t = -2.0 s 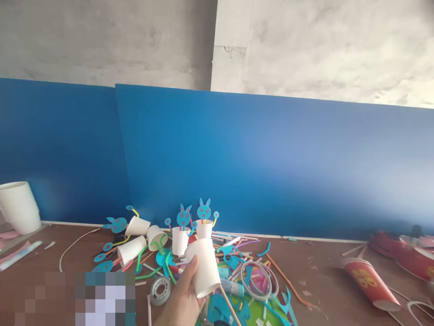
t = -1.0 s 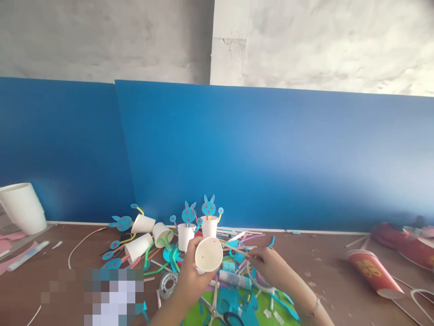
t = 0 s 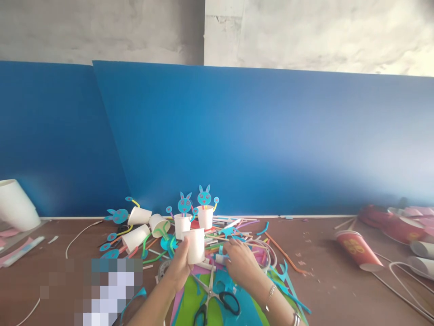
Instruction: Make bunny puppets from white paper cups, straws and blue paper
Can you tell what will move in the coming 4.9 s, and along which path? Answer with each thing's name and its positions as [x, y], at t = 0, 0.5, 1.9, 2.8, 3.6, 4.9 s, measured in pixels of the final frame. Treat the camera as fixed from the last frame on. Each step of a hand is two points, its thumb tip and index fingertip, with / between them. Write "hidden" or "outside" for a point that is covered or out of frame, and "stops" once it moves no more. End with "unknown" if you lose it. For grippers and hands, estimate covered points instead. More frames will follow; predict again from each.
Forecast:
white paper cup with punched holes: [195, 246] [204, 252] [162, 280] stops
thin wooden stick: [222, 239] [241, 242] [232, 240] stops
purple bendy straw: [244, 225] [244, 225] [230, 225] [202, 239] [211, 239] [210, 252]
left hand: [188, 235]/[199, 234] [205, 249]/[205, 239] [189, 265]/[181, 271] [209, 236]/[209, 243] [206, 236]/[203, 248] [218, 251]/[218, 257]
right hand: [233, 260]/[226, 256] [268, 242]/[263, 251] [240, 225]/[241, 221] [210, 248]/[207, 254] [212, 250]/[211, 257] unknown

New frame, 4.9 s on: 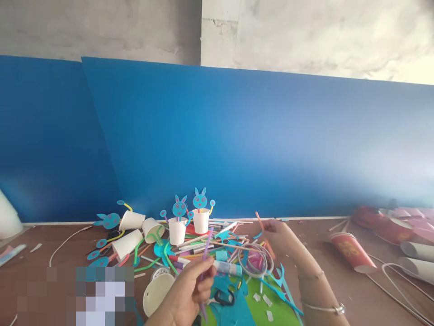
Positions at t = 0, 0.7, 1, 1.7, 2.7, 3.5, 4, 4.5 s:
purple bendy straw: [205, 263] [185, 242] [188, 244] [188, 250] [187, 245] [192, 250] [186, 246] [188, 251]
left hand: [214, 258]/[214, 264] [196, 236]/[199, 246] [202, 241]/[201, 256] [202, 245]/[203, 259] [198, 241]/[200, 251] [203, 248]/[207, 255] [196, 242]/[203, 246] [198, 247]/[206, 251]

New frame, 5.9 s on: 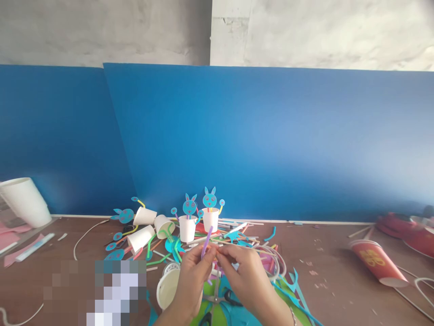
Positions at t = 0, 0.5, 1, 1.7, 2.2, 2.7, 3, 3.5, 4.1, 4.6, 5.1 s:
purple bendy straw: [205, 249] [201, 245] [200, 246] [197, 243] [201, 246] [199, 249] [202, 248] [196, 244] [201, 246] [203, 248] [198, 238]
left hand: [216, 246]/[219, 253] [212, 241]/[214, 241] [214, 242]/[216, 248] [210, 239]/[213, 243] [215, 244]/[218, 248] [216, 246]/[217, 251] [217, 246]/[217, 247] [210, 241]/[211, 243] [217, 247]/[215, 253] [220, 250]/[218, 260] [212, 242]/[212, 243]
right hand: [218, 252]/[214, 264] [219, 250]/[215, 261] [216, 252]/[214, 270] [218, 252]/[212, 253] [219, 252]/[214, 264] [217, 254]/[213, 268] [219, 253]/[214, 262] [220, 254]/[211, 255] [218, 254]/[210, 259] [215, 256]/[210, 267] [221, 254]/[213, 261]

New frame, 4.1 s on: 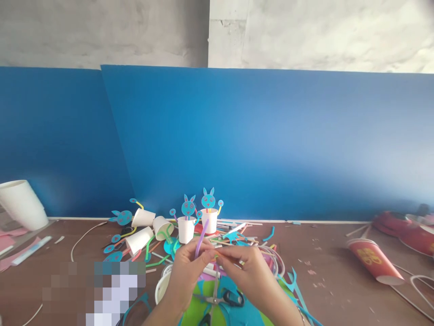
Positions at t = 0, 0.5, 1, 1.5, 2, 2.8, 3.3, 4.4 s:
purple bendy straw: [199, 247] [201, 249] [197, 239] [205, 254] [238, 239] [228, 243] [227, 243] [226, 248]
orange bendy straw: [218, 255] [218, 256] [215, 252] [228, 298] [215, 297] [203, 289] [203, 283] [202, 283]
left hand: [215, 248]/[214, 254] [219, 251]/[217, 261] [211, 243]/[211, 244] [224, 254]/[221, 266] [220, 252]/[219, 264] [225, 256]/[224, 273] [222, 254]/[218, 276] [220, 253]/[219, 276]
right hand: [217, 255]/[209, 260] [213, 257]/[209, 268] [220, 255]/[212, 262] [219, 243]/[214, 244] [252, 218]/[245, 226] [221, 243]/[223, 259] [219, 246]/[220, 263] [223, 240]/[219, 250]

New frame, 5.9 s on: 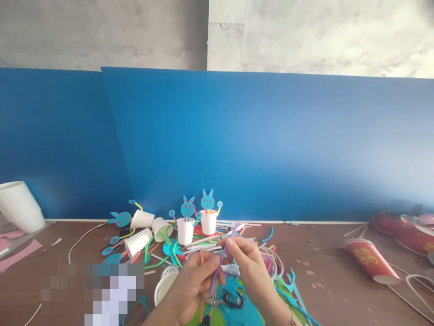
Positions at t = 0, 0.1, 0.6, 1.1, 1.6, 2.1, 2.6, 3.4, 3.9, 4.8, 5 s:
purple bendy straw: [222, 255] [221, 256] [219, 258] [219, 258] [220, 258] [219, 259] [203, 246] [208, 244] [198, 250] [209, 243] [203, 249]
orange bendy straw: [202, 284] [202, 285] [201, 284] [201, 284] [202, 285] [201, 284] [198, 278] [195, 266] [196, 253] [195, 237] [200, 247]
left hand: [221, 254]/[221, 274] [220, 253]/[220, 275] [220, 252]/[219, 273] [222, 253]/[222, 274] [220, 254]/[220, 273] [223, 256]/[220, 275] [209, 239]/[208, 250] [212, 244]/[211, 242] [186, 226]/[196, 221] [201, 235]/[202, 238] [203, 235]/[204, 244]
right hand: [226, 238]/[217, 247] [224, 240]/[216, 250] [219, 244]/[214, 261] [217, 247]/[216, 269] [224, 238]/[216, 247] [219, 242]/[215, 262] [214, 247]/[211, 265] [208, 252]/[206, 275] [202, 269]/[207, 293] [211, 255]/[207, 273] [204, 270]/[209, 291]

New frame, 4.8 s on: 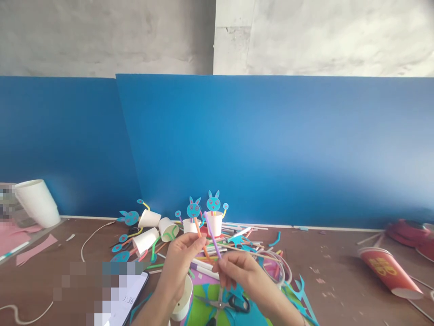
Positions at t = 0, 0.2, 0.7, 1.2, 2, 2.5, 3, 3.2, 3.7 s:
purple bendy straw: [215, 244] [209, 250] [224, 274] [229, 274] [190, 238] stops
orange bendy straw: [201, 238] [206, 249] [220, 278] [225, 276] [188, 240] stops
left hand: [207, 236]/[208, 240] [209, 236]/[211, 245] [229, 256]/[228, 269] [234, 261]/[238, 268] [188, 229]/[192, 225] stops
right hand: [217, 257]/[214, 275] [210, 272]/[215, 293] [223, 246]/[220, 259] [225, 245]/[226, 259] [234, 253]/[228, 257] [237, 253]/[230, 255] [242, 254]/[234, 254] [238, 248]/[233, 252] [236, 251]/[233, 254]

